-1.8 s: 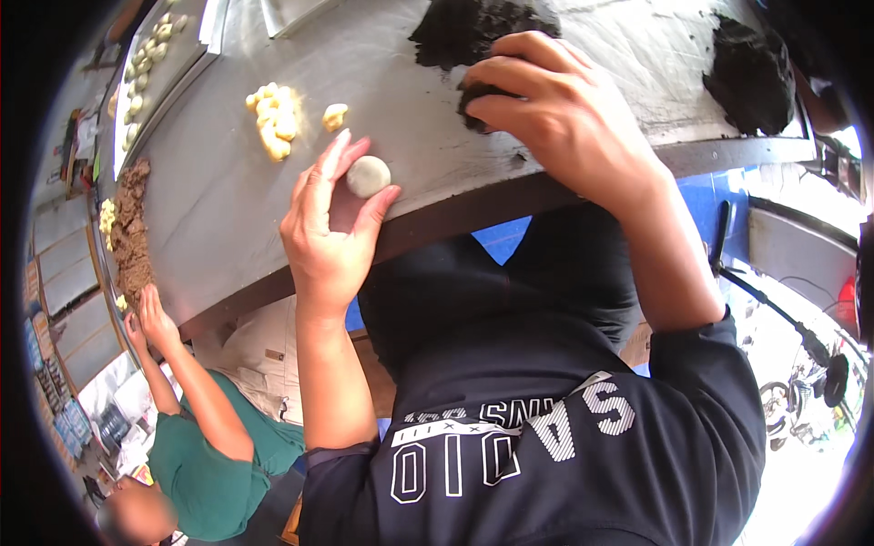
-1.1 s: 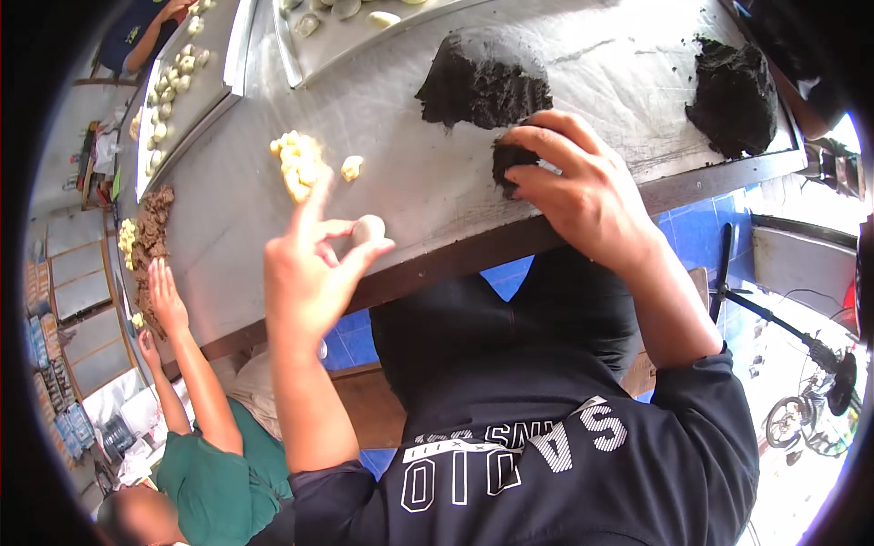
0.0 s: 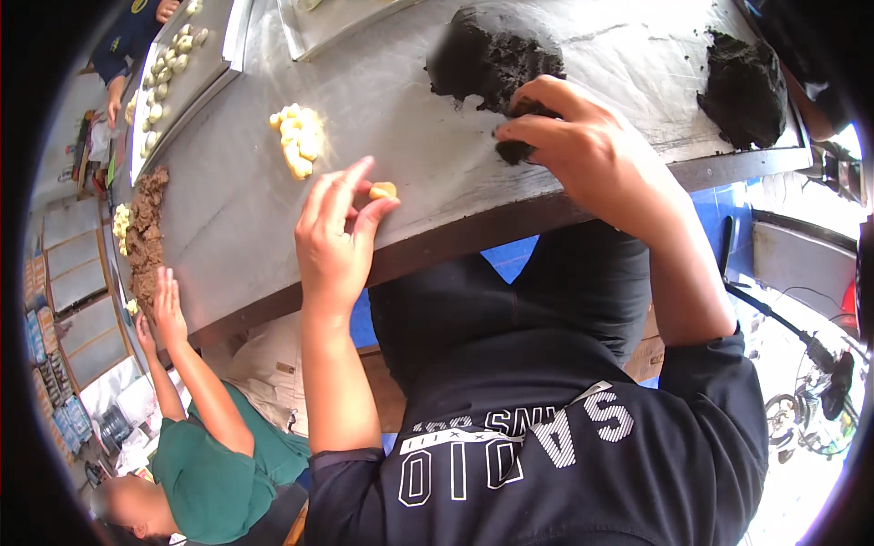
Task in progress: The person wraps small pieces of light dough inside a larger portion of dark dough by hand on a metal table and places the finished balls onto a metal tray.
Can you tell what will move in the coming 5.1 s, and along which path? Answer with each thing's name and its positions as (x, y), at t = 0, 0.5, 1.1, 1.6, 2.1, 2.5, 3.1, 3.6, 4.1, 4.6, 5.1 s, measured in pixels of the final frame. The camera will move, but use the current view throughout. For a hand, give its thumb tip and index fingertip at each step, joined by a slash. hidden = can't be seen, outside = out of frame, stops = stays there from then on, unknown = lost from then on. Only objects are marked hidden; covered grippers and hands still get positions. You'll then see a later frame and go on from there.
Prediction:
light dough piece: (384, 191) (384, 177) (392, 183) (397, 188) (417, 138) (425, 209) (413, 198) (396, 198) (388, 205) (399, 183) (415, 198)
small dark dough lump: (522, 134) (516, 130) (528, 139) (520, 157) (438, 144) (427, 208) (526, 150) (485, 94) (530, 112) (504, 110) (526, 95)
left hand: (388, 200)/(368, 166) (398, 191)/(391, 169) (498, 129)/(471, 130) (380, 179)/(369, 167) (412, 150)/(397, 112) (479, 216)/(435, 181) (421, 168)/(416, 179) (456, 235)/(417, 202) (432, 219)/(402, 226) (413, 199)/(420, 178) (412, 208)/(408, 140)
right hand: (535, 159)/(516, 143) (529, 146)/(529, 131) (544, 152)/(543, 128) (521, 156)/(524, 135) (465, 167)/(448, 131) (458, 233)/(443, 212) (536, 166)/(520, 147) (503, 122)/(506, 119) (550, 122)/(534, 103) (526, 123)/(516, 115) (542, 111)/(539, 105)

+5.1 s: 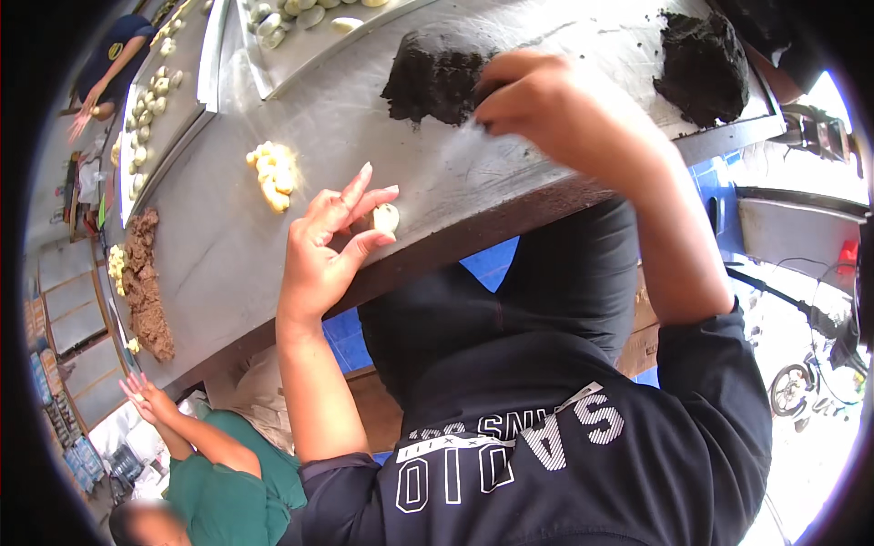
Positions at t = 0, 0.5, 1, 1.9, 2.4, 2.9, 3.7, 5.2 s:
light dough piece: (385, 218) (373, 223) (372, 223) (372, 224) (373, 232) (390, 226) (378, 211) hidden
small dark dough lump: (486, 106) (463, 125) (441, 143) (467, 145) (478, 129) (453, 133) (477, 142) (462, 139)
left hand: (384, 229)/(374, 165) (376, 216)/(360, 178) (362, 231)/(340, 194) (384, 222)/(364, 194) (362, 205)/(351, 207) (377, 161)/(366, 171) (394, 216)/(355, 171) (274, 158)/(267, 152)
right hand: (496, 122)/(494, 116) (454, 183)/(443, 170) (365, 289)/(316, 248) (479, 159)/(470, 156) (490, 161)/(487, 146) (473, 157)/(470, 152) (488, 169)/(462, 156) (471, 153)/(474, 136)

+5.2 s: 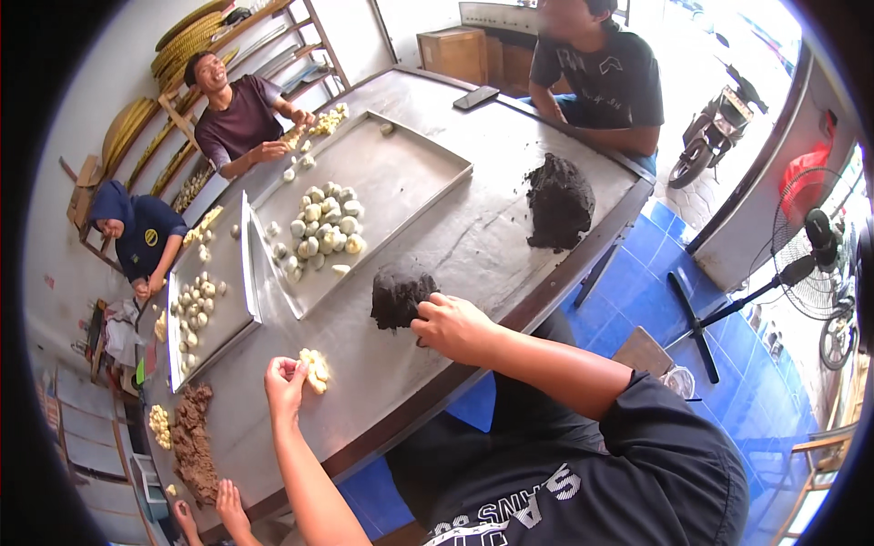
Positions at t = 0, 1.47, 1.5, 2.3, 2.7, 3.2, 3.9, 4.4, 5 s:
light dough piece: (300, 366) hidden hidden hidden hidden hidden (372, 398) (370, 397) (377, 390)
small dark dough lump: (422, 336) (423, 344) (423, 344) (429, 340) (432, 338) (440, 341) (446, 341) (418, 370) (390, 386)
left hand: (303, 364)/(297, 360) (329, 415)/(315, 401) (329, 415)/(316, 401) (354, 392)/(347, 388) (386, 411)/(371, 395) (393, 341)/(382, 351) (347, 360)/(343, 366) (351, 392)/(348, 384) (383, 395)/(370, 383)
right hand: (427, 343)/(426, 332) (322, 482)/(291, 456) (322, 478)/(293, 451) (408, 353)/(398, 341) (432, 338)/(426, 329) (435, 337)/(435, 324) (437, 347)/(434, 333) (425, 378)/(409, 364) (387, 390)/(373, 379)

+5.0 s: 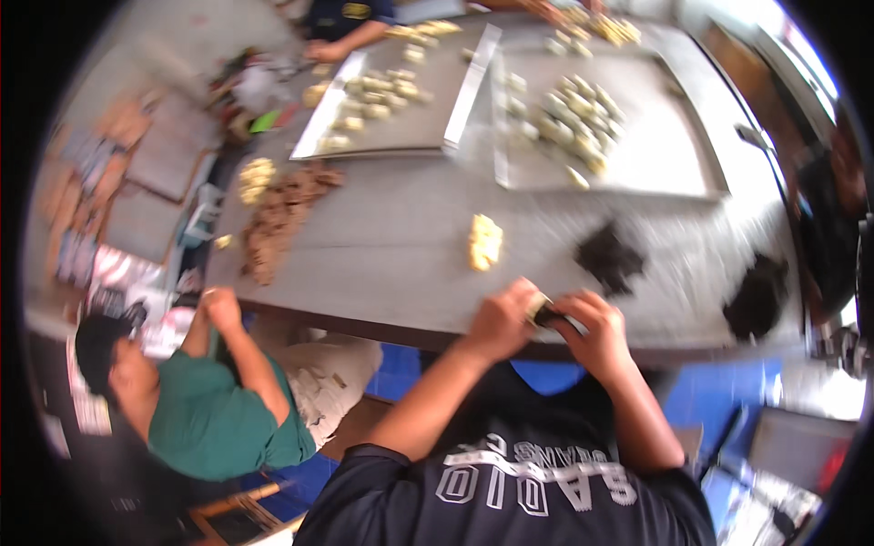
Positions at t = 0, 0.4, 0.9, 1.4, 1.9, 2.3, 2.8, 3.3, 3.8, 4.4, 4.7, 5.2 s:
light dough piece: (537, 308) (550, 328) (546, 318) (542, 307) (536, 310) (535, 310) (566, 321) (543, 325) (532, 323) (537, 318) (540, 316) (544, 312)
small dark dough lump: (550, 315) (580, 307) (614, 298) (644, 289) (605, 313) (598, 305) hidden hidden hidden (618, 289) (607, 280) (601, 275)
left hand: (537, 316)/(538, 300) (565, 368)/(551, 324) (547, 333)/(538, 304) (548, 303)/(558, 302) (543, 295)/(545, 309) (548, 308)/(546, 310) (583, 353)/(572, 316) (560, 342)/(551, 319) (561, 338)/(545, 329) (538, 299)/(529, 316) (546, 307)/(534, 323) (549, 312)/(558, 283)
right hand: (555, 325)/(554, 308) (559, 341)/(558, 308) (501, 334)/(498, 304) (641, 306)/(638, 293) (607, 322)/(612, 317) (600, 321)/(603, 315) (589, 330)/(581, 319) (555, 341)/(565, 319) (593, 304)/(594, 289) (625, 311)/(622, 305) (616, 294)/(609, 276) (614, 294)/(612, 291)

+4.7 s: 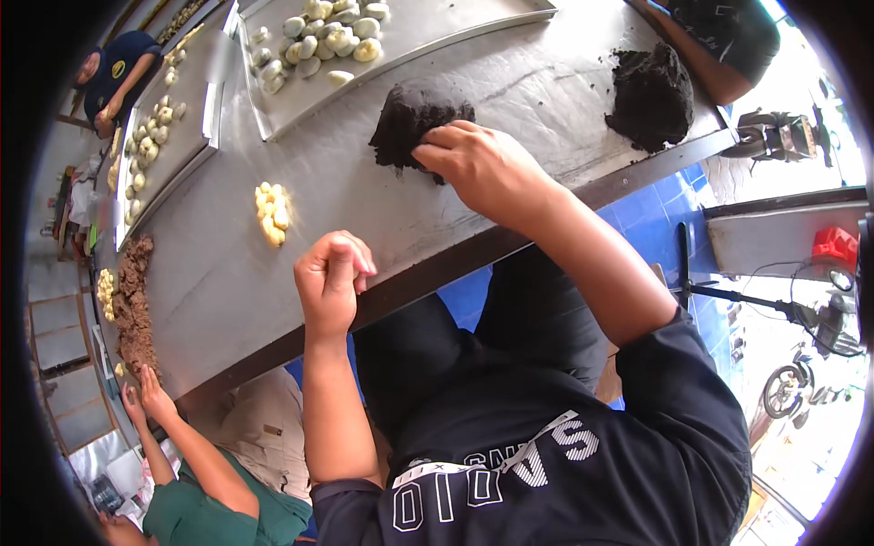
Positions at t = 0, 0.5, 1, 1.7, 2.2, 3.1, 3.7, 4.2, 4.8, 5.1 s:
light dough piece: hidden hidden hidden hidden hidden (265, 192) (362, 238) stops
small dark dough lump: (436, 167) (423, 165) (439, 181) (453, 164) (458, 171) (468, 185) (450, 181) (455, 191) (472, 189) (451, 198)
left hand: (360, 242)/(360, 268) (372, 244)/(362, 203) (376, 270)/(371, 232) (363, 267)/(351, 265) (360, 260)/(351, 260) (273, 196)/(263, 192) (352, 254)/(332, 223) (392, 161)/(391, 159) (308, 157)/(326, 154) (345, 244)/(341, 241)
right hand: (447, 174)/(427, 159) (444, 175)/(441, 173) (449, 201)/(439, 190) (477, 178)/(453, 169) (465, 178)/(442, 162) (477, 204)/(458, 186) (455, 201)/(459, 179) (465, 202)/(468, 185) (468, 199)/(471, 181) (467, 211)/(456, 193)

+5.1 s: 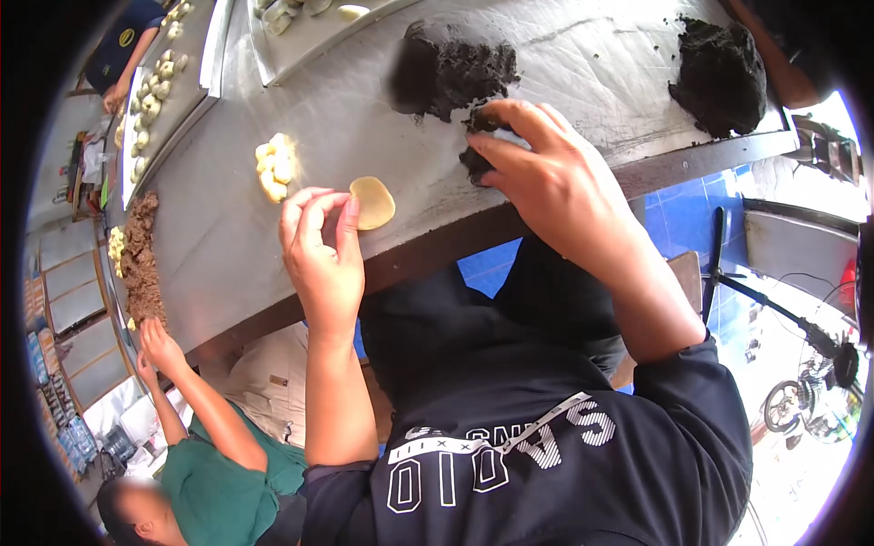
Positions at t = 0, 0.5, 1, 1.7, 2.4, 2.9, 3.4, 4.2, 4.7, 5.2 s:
light dough piece: (371, 202) (377, 204) (406, 242) (400, 220) (410, 242) (403, 239) (354, 230) (375, 225) (396, 206) (384, 225)
small dark dough lump: (479, 156) (399, 201) (432, 178) (471, 153) (436, 176) (467, 122) (496, 75) (551, 64) (579, 61) hidden
left hand: (353, 201)/(349, 197) (408, 208)/(394, 168) (462, 286)/(421, 229) (375, 193)/(396, 202) (475, 268)/(416, 234) (458, 246)/(417, 227) (399, 229)/(382, 235) (389, 222)/(381, 215) (393, 214)/(382, 155) (383, 224)/(369, 170)
right hand: (498, 173)/(486, 151) (419, 221)/(415, 184) (417, 224)/(401, 186) (476, 163)/(474, 151) (432, 229)/(434, 178) (457, 184)/(438, 138) (507, 63)/(483, 60) (445, 156)/(448, 143) (596, 67)/(573, 52) (432, 160)/(430, 156)

